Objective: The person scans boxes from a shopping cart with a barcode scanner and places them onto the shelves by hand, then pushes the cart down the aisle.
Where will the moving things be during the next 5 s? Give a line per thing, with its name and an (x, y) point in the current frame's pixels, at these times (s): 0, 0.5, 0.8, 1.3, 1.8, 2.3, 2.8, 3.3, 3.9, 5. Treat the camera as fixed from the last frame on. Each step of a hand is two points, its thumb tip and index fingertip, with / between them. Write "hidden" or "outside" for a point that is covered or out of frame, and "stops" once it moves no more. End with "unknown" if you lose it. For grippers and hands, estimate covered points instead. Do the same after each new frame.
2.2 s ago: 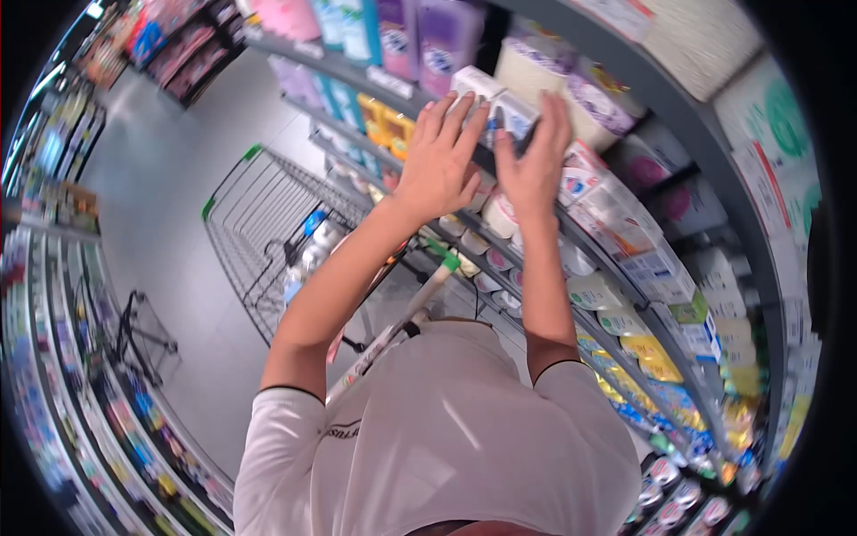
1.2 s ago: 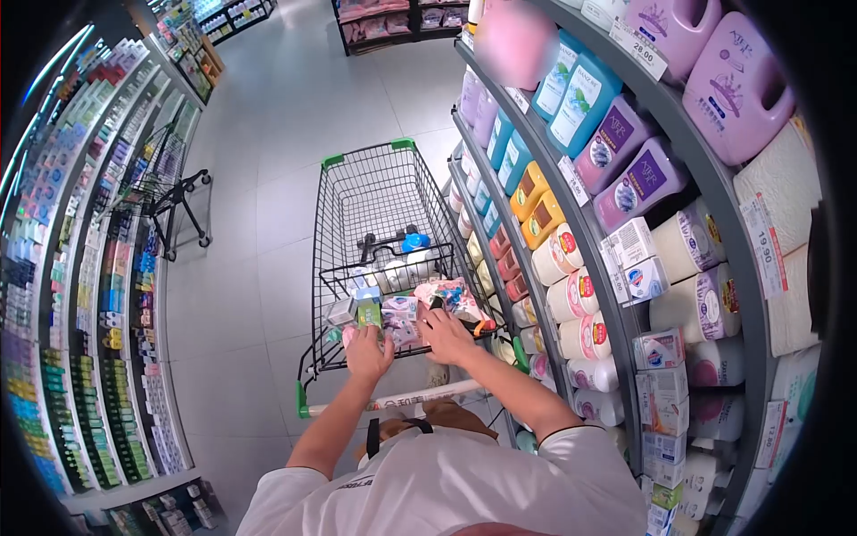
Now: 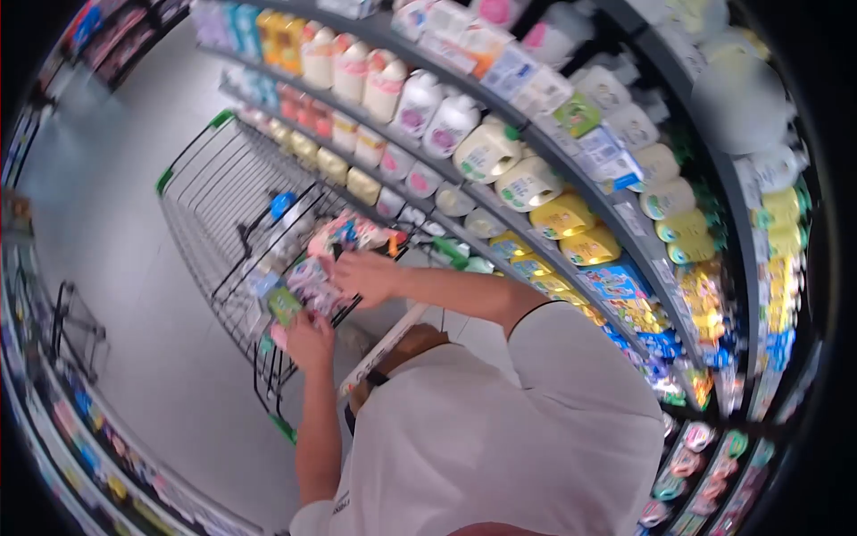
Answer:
shopping cart with green corners: (281, 248) (335, 290) (367, 310) (405, 336) (408, 327) (405, 318) (398, 306) stops
green soap box: (284, 306) (345, 342) (383, 366) (418, 390) (422, 390) (438, 400) (514, 364) (524, 346) (500, 355) (562, 310)
left hand: (320, 316)/(312, 316) (384, 347)/(375, 352) (423, 372)/(410, 370) (447, 392)/(414, 402) (444, 393)/(411, 400) (441, 409)/(424, 407) (493, 388)/(501, 364) (532, 361)/(513, 353) (486, 373)/(488, 355) (688, 519)/(706, 496)
right hand: (354, 307)/(343, 282) (418, 335)/(403, 313) (454, 356)/(442, 337) (494, 388)/(487, 375) (499, 396)/(492, 381) (511, 410)/(498, 384) (527, 380)/(534, 334) (530, 346)/(508, 329) (514, 351)/(491, 339) (565, 312)/(564, 297)

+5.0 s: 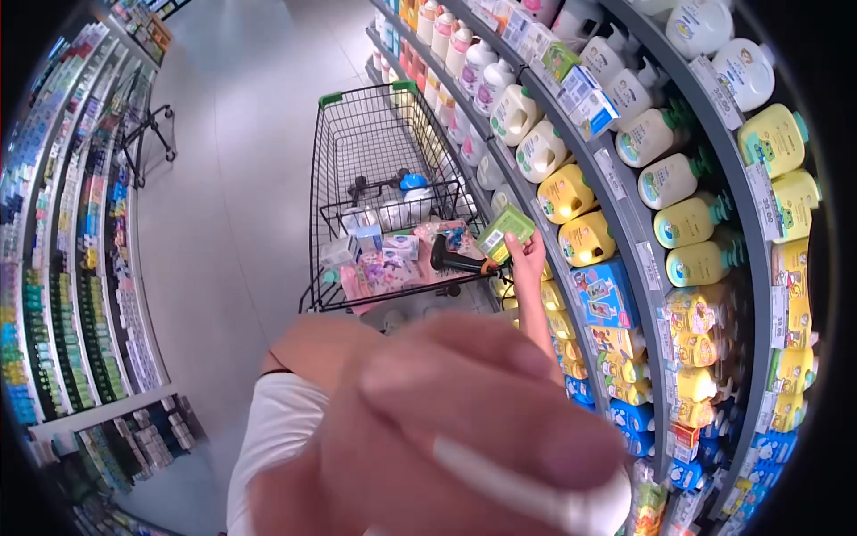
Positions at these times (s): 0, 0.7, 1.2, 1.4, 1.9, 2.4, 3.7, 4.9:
green soap box: (506, 234) (475, 234) (482, 234) (482, 235) (478, 234) (483, 240) (486, 241) (480, 236)
right hand: (507, 236)/(515, 226) (479, 234)/(485, 220) (482, 235)/(490, 223) (484, 237)/(491, 224) (479, 237)/(486, 222) (483, 240)/(489, 225) (489, 244)/(495, 230) (482, 238)/(488, 224)

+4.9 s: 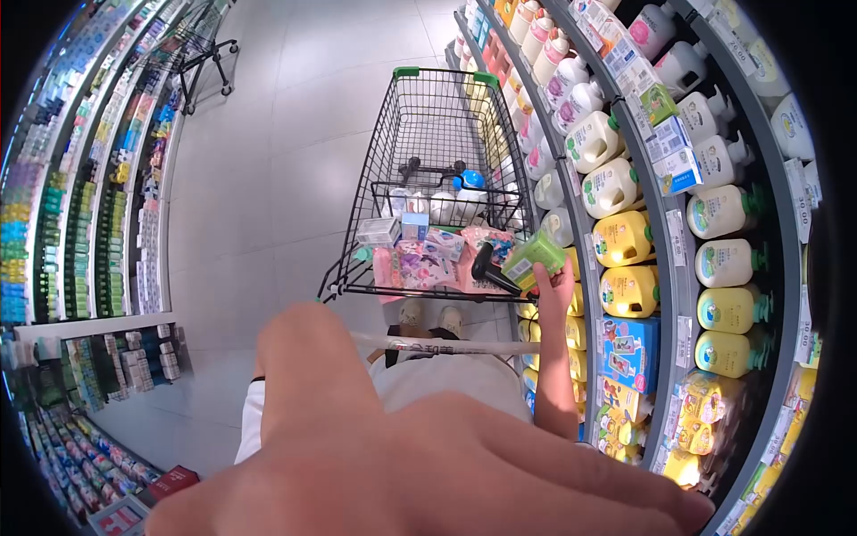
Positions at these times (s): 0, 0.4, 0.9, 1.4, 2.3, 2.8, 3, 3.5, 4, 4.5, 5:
shopping cart with green corners: (442, 185) (442, 185) (442, 185) (442, 185) (442, 185) (442, 185) (442, 185) (449, 202) (443, 195) (437, 181) (438, 189)
green soap box: (533, 261) (532, 260) (534, 260) (530, 265) (550, 270) (581, 277) (617, 284) (705, 215) (693, 206) stops
left hand: outside/(314, 495) (327, 530)/(295, 433) (323, 535)/(300, 412) outside/(308, 484) (318, 426)/(456, 157) (451, 231)/(454, 189) (411, 244)/(410, 225) (403, 258)/(410, 249) (424, 272)/(423, 262) (451, 272)/(449, 259) (458, 287)/(458, 273)
right hand: (535, 264)/(545, 250) (535, 260)/(544, 246) (533, 263)/(542, 250) (532, 269)/(542, 258) (550, 279)/(561, 264) (583, 286)/(599, 270) (613, 292)/(635, 281) (708, 216)/(722, 226) (700, 210)/(719, 221) (449, 272)/(464, 245) (458, 278)/(469, 269)

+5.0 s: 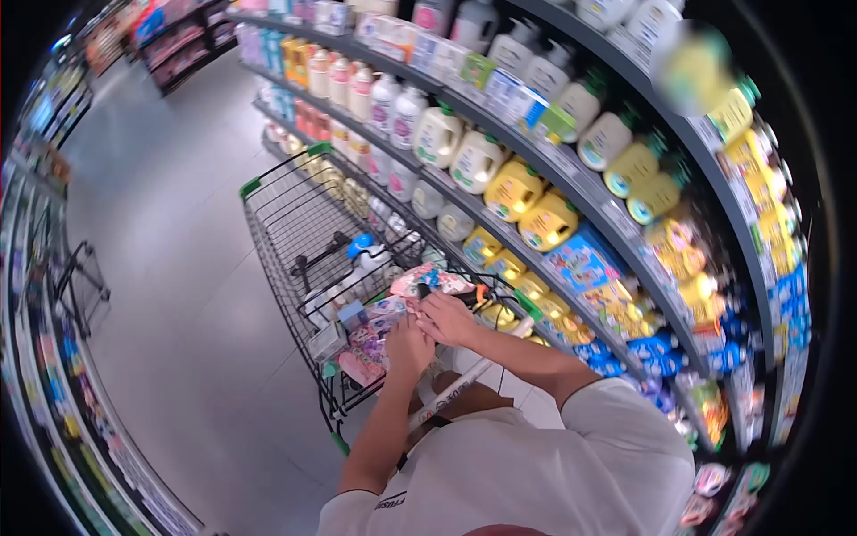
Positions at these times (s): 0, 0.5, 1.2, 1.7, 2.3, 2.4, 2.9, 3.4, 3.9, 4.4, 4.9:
shopping cart with green corners: (348, 268) (373, 300) (425, 393) (490, 438) (534, 501) (526, 493) (570, 497) (593, 501) (592, 522) outside outside
left hand: (425, 331)/(416, 320) (440, 367)/(431, 356) (484, 423)/(475, 417) (511, 456)/(505, 452) (544, 492)/(539, 484) (550, 495)/(547, 487) (574, 490)/(567, 491) (590, 495)/(584, 495) (597, 518)/(590, 517) (601, 532)/(597, 532) (602, 533)/(596, 533)
right hand: (420, 324)/(423, 311) (431, 358)/(434, 341) (477, 419)/(478, 409) (510, 456)/(515, 449) (550, 509)/(545, 499) outside unknown

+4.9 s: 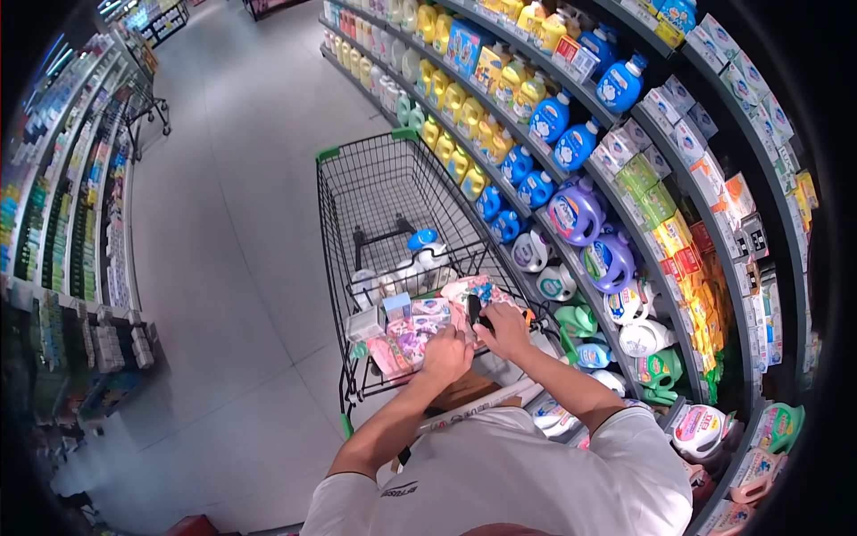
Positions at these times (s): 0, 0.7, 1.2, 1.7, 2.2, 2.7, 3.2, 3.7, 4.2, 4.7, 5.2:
shopping cart with green corners: (404, 261) (389, 206) (379, 159) (365, 126) (342, 113) (322, 88) (315, 69) (317, 55) (318, 43) (327, 38) (324, 36)
white and purple soap box: (430, 308) (430, 308) (430, 308) (430, 308) (430, 308) (430, 308) (430, 308) (430, 308) (430, 308) (333, 73) (336, 27)
left hand: (470, 346)/(460, 340) (458, 293)/(449, 287) (453, 223)/(445, 225) (441, 187)/(428, 179) (402, 160)/(397, 151) (368, 121)/(365, 116) (354, 92)/(353, 88) (355, 78)/(351, 75) (353, 63)/(351, 60) (352, 58)/(352, 52) (352, 56)/(350, 52)
right hand: (476, 329)/(485, 315) (461, 275)/(470, 265) (453, 206)/(461, 198) (427, 160)/(436, 155) (395, 131)/(403, 127) (364, 98)/(372, 95) (354, 76)/(360, 72) (354, 58)/(356, 54) (347, 43)/(350, 36) (340, 69)/(338, 65) (338, 25)/(342, 18)

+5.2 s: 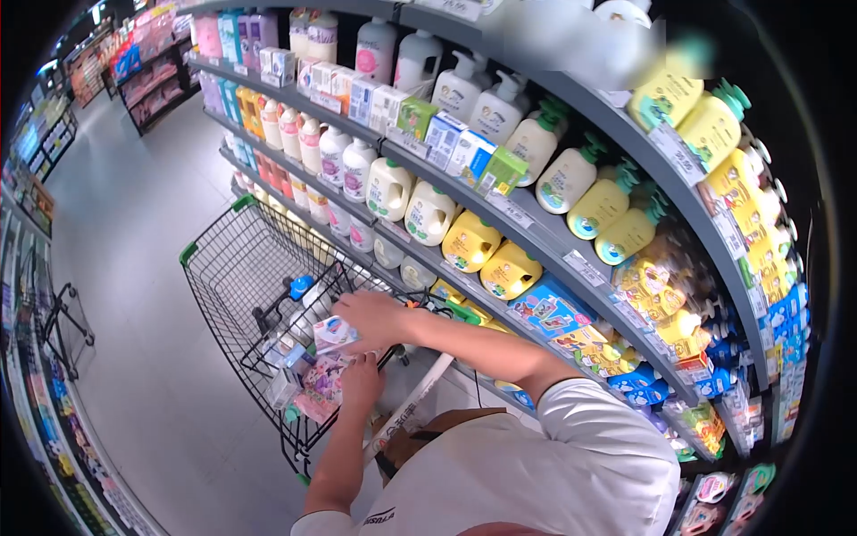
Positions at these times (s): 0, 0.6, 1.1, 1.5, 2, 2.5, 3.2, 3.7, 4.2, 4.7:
shopping cart with green corners: (295, 315) (297, 319) (299, 320) (300, 326) (295, 324) (294, 332) (312, 373) (344, 408) (368, 452) (409, 480)
white and purple soap box: (335, 332) (577, 194) (535, 192) (531, 193) stops
light blue box: (299, 362) (299, 362) (299, 362) (299, 362) (299, 362) (299, 362) (299, 362) (334, 430) (388, 472) (442, 485)
left hand: (382, 371)/(372, 361) (384, 368)/(372, 362) (388, 374)/(376, 367) (392, 374)/(377, 366) (393, 378)/(378, 371) (399, 394)/(390, 384) (419, 421)/(410, 408) (442, 457)/(428, 440) (462, 492)/(451, 478) (490, 508)/(481, 499)
right hand: (349, 350)/(343, 316) (584, 182)/(592, 168) (541, 199)/(547, 165) (536, 201)/(533, 171) (531, 197)/(540, 166) (339, 450)/(318, 429) (350, 441)/(337, 421) (345, 448)/(338, 429) (399, 495)/(400, 479) (460, 509)/(463, 496)

